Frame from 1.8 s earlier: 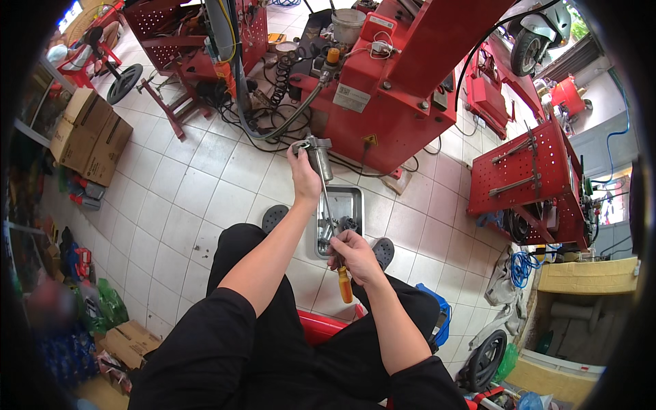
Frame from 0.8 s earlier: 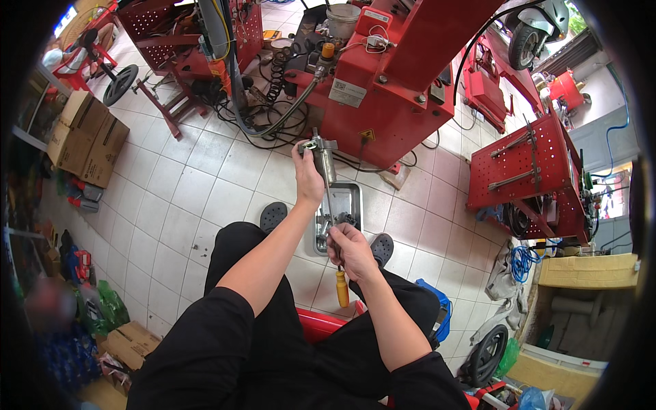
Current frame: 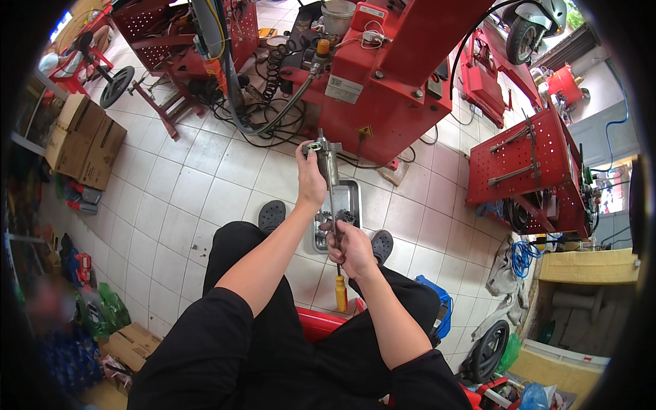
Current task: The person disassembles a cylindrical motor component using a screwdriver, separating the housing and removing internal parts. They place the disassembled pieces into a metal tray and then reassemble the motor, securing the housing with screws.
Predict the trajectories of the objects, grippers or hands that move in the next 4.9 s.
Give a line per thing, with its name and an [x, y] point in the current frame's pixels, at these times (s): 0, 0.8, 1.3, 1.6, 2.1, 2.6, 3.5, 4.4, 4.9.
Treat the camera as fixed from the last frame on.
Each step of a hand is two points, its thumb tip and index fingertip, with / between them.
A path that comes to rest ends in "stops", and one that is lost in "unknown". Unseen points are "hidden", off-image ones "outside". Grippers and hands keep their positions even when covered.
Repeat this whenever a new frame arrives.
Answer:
long screwdriver with yellow and red handle: [336, 240] [339, 239] [373, 236] [345, 240] [343, 242] [344, 242] [340, 241] [338, 245] [340, 247]
right hand: [338, 221]/[328, 229] [337, 219]/[334, 226] [373, 205]/[360, 222] [347, 216]/[342, 235] [339, 219]/[339, 239] [340, 217]/[341, 239] [336, 221]/[331, 230] [336, 220]/[331, 224] [334, 221]/[338, 226]

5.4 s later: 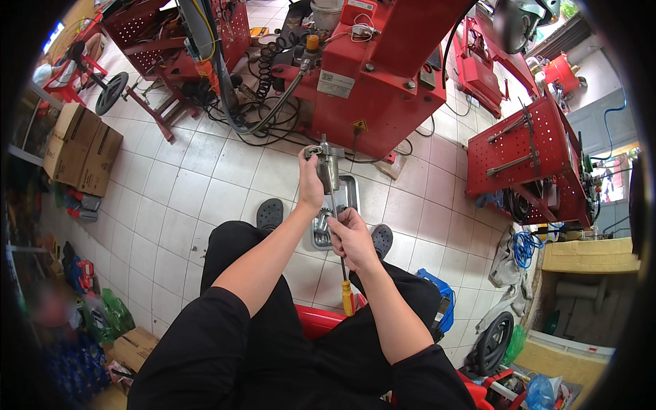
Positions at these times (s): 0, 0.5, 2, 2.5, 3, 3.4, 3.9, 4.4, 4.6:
cylindrical metal starter motor: [327, 168] [342, 184] [350, 195] [349, 194] [349, 194] [311, 173] [300, 176] [290, 174] [302, 171]
long screwdriver with yellow and red handle: [340, 245] [375, 214] [367, 218] [367, 218] [367, 219] [368, 229] [338, 222] [336, 213] [350, 212]
left hand: [310, 156]/[316, 150] [327, 173]/[332, 164] [347, 190]/[342, 177] [345, 189]/[340, 179] [346, 189]/[340, 179] [292, 163]/[308, 166] [282, 172]/[305, 169] [275, 168]/[299, 166] [284, 165]/[308, 165]
right hand: [331, 218]/[337, 221] [359, 194]/[360, 195] [361, 197]/[360, 202] [360, 196]/[360, 199] [358, 199]/[358, 203] [357, 207]/[357, 212] [330, 203]/[331, 206] [334, 191]/[334, 197] [344, 185]/[344, 193]

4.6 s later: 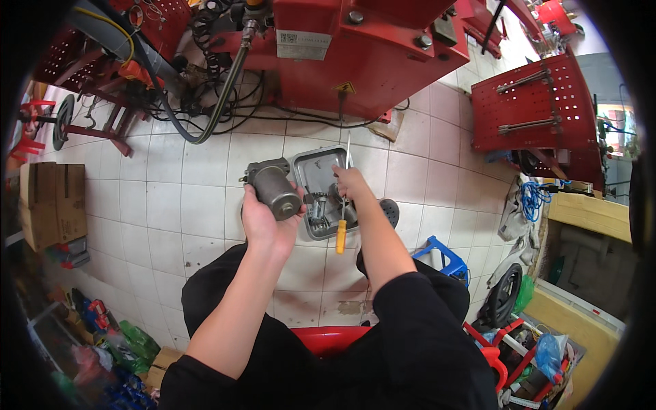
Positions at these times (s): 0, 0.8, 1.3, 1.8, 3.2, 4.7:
cylindrical metal starter motor: [273, 189] [299, 190] [298, 174] [300, 178] [297, 182] [298, 176]
long screwdriver with yellow and red handle: [344, 195] [351, 284] [340, 271] [337, 272] [339, 285] [340, 262]
left hand: [247, 186]/[279, 176] [292, 172]/[307, 169] [254, 166]/[296, 155] [257, 168]/[300, 159] [255, 173]/[300, 159] [260, 168]/[291, 158]
right hand: [331, 164]/[333, 173] [343, 268]/[333, 274] [331, 261]/[323, 272] [328, 260]/[320, 272] [327, 267]/[319, 282] [331, 258]/[331, 259]

